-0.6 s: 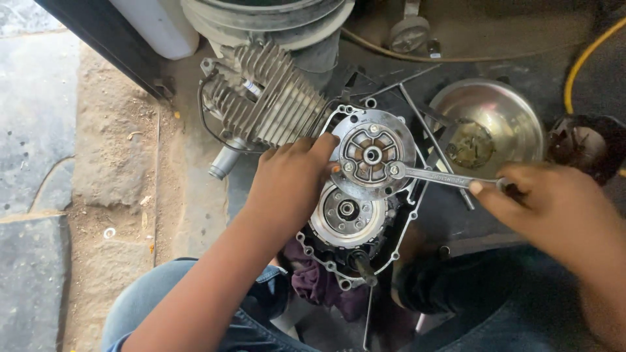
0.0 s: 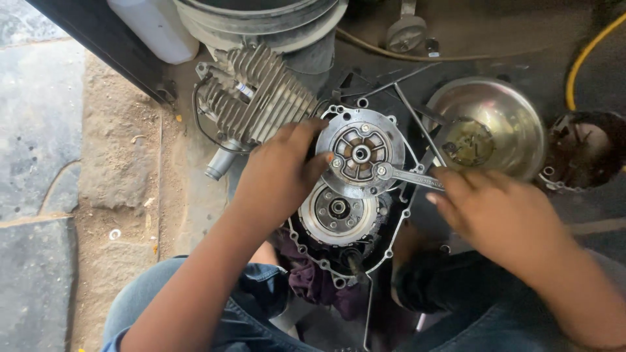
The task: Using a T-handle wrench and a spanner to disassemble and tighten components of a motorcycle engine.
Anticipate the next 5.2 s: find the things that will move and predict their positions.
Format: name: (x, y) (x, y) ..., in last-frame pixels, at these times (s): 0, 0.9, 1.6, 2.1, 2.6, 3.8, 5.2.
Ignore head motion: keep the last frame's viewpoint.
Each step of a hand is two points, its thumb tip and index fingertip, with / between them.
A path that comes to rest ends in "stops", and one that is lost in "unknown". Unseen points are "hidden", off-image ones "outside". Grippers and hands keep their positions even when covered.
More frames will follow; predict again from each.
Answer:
silver spanner: (432, 183) (419, 170) (419, 162) (403, 147) (420, 158) (417, 187) (393, 97)
left hand: (327, 158)/(323, 125) (381, 134)/(353, 107) (394, 148)/(352, 111) (387, 143)/(354, 110) (346, 135)/(322, 105) (357, 105)/(359, 114) (348, 98)/(348, 107)
right hand: (434, 202)/(445, 177) (409, 168)/(433, 169) (414, 167)/(427, 154) (408, 128)/(409, 130) (417, 170)/(442, 155) (400, 191)/(418, 194) (380, 111)/(404, 87)

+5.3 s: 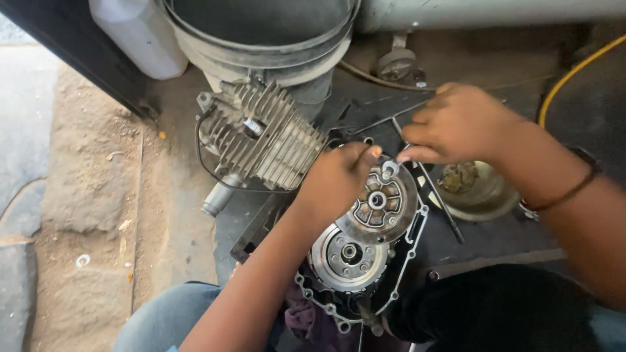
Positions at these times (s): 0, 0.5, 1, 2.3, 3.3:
silver spanner: (414, 149) (417, 165) (423, 170) (410, 175) (434, 190)
round metal clutch assembly with bolted plate: (378, 199) (374, 200) (385, 215) (379, 206) (382, 205)
left hand: (376, 150)/(371, 154) (375, 151)/(369, 158) (389, 173)/(377, 182) (383, 167)/(378, 167) (355, 195)/(348, 174)
right hand: (403, 162)/(424, 139) (403, 183)/(423, 158) (412, 172)/(413, 176) (405, 170)/(417, 180) (428, 219)/(438, 176)

